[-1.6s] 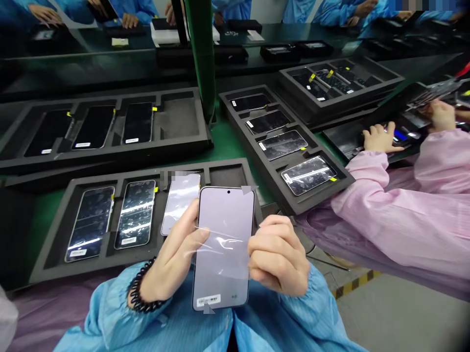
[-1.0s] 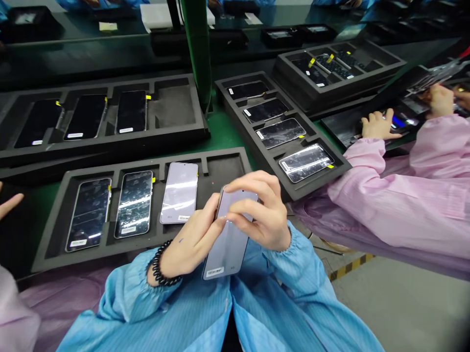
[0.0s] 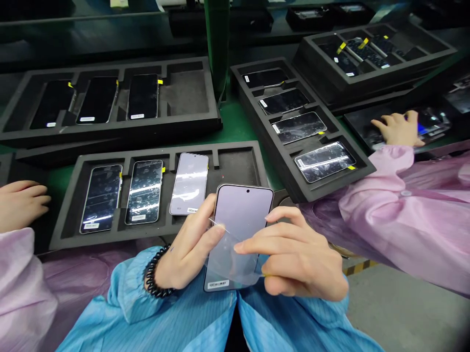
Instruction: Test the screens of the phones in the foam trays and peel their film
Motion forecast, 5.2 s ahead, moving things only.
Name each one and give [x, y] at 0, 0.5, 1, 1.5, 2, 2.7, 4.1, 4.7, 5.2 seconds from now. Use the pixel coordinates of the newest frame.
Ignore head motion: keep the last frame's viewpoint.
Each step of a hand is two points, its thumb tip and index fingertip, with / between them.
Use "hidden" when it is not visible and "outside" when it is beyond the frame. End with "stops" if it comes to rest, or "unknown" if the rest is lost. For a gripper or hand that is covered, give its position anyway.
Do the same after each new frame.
smartphone with pale lilac screen: [237, 238] [234, 226] [241, 227] [241, 228] [236, 179] stops
clear screen film with yellow tab: [235, 248] [234, 227] [220, 217] [218, 222] [236, 179] stops
left hand: [220, 224]/[220, 189] [226, 200]/[231, 185] [233, 206]/[238, 185] [233, 206]/[239, 189] [236, 167]/[236, 163] [173, 199]/[180, 190] [187, 240]/[189, 208] stops
right hand: [269, 294]/[265, 274] [263, 198]/[262, 207] [240, 161]/[241, 178] [247, 163]/[243, 176] [311, 210]/[292, 199] [259, 211]/[249, 209] [236, 220]/[231, 204] [239, 218]/[233, 197] [239, 219]/[234, 195]

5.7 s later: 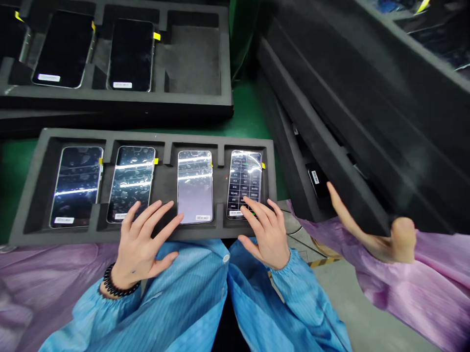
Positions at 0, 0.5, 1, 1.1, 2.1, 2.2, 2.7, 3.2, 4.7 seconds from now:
black foam tray with four phones: [163, 187] [163, 187] [163, 187] [163, 187] [163, 187] [163, 187] [163, 187] [180, 183] [169, 183]
left hand: [178, 251]/[183, 214] [178, 251]/[181, 214] [174, 251]/[179, 213] [172, 246]/[182, 207] [195, 203]/[205, 182] [197, 202]/[207, 181] [54, 164]/[25, 149] [55, 202]/[35, 192] [88, 233]/[42, 191]
right hand: [241, 231]/[239, 207] [241, 232]/[239, 207] [242, 233]/[240, 207] [245, 232]/[242, 206] [263, 201]/[257, 186] [260, 200]/[255, 186] [261, 217]/[255, 207] [240, 186]/[230, 179] [153, 214]/[141, 216]

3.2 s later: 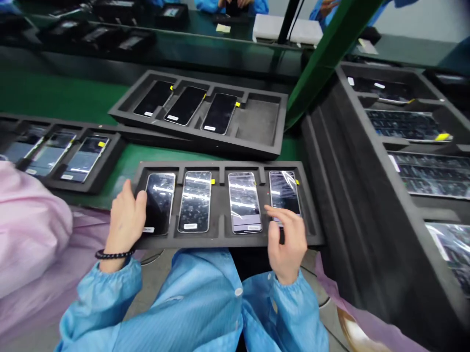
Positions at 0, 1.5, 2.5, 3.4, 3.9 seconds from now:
left hand: [142, 191]/[129, 180] [145, 221]/[134, 181] [139, 225]/[150, 218] [143, 202]/[152, 187] [131, 203]/[141, 183]
right hand: [275, 222]/[268, 213] [199, 222]/[189, 221] [195, 225]/[190, 219] [194, 197]/[191, 184] [203, 196]/[197, 190]

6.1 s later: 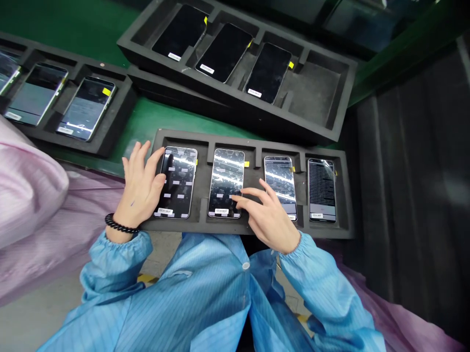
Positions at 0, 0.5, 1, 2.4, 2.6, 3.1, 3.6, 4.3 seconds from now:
right hand: [258, 211]/[236, 208] [231, 226]/[212, 225] [257, 231]/[242, 229] [190, 160]/[170, 158] [202, 161]/[183, 157] [206, 177]/[182, 174] [196, 166]/[177, 159] [204, 194]/[185, 192]

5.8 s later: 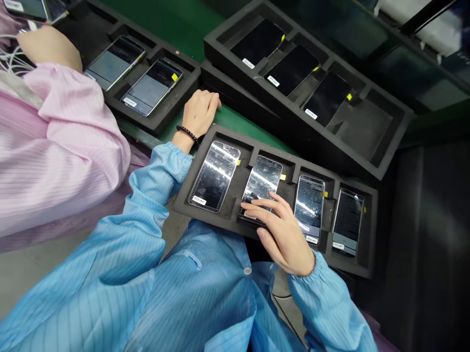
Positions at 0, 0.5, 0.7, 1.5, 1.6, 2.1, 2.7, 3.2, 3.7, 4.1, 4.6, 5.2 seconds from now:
left hand: [220, 91]/[219, 111] [210, 129]/[218, 134] [198, 125]/[208, 126] [196, 128]/[204, 130] [196, 129]/[204, 130] [197, 132]/[205, 133] stops
right hand: [260, 227]/[243, 214] [296, 201]/[286, 187] [282, 181]/[266, 168] [300, 190]/[286, 175] [295, 188]/[279, 173] [295, 184]/[279, 174] [270, 202]/[252, 192] [283, 207]/[262, 193] [269, 222]/[248, 221] [291, 187]/[274, 174] [281, 212]/[259, 206] [290, 222]/[270, 208]

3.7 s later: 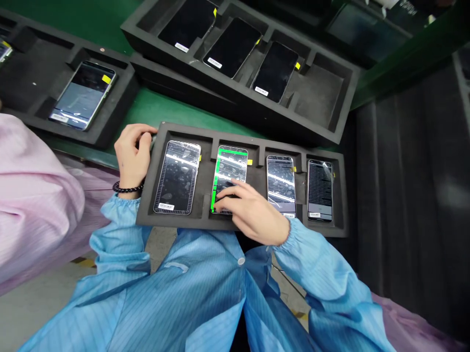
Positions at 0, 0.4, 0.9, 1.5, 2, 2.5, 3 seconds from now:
right hand: [238, 209]/[217, 213] [255, 169]/[236, 160] [248, 197]/[225, 196] [261, 204]/[239, 195] [244, 221]/[221, 219] [270, 226]/[249, 222] [260, 229]/[240, 226]

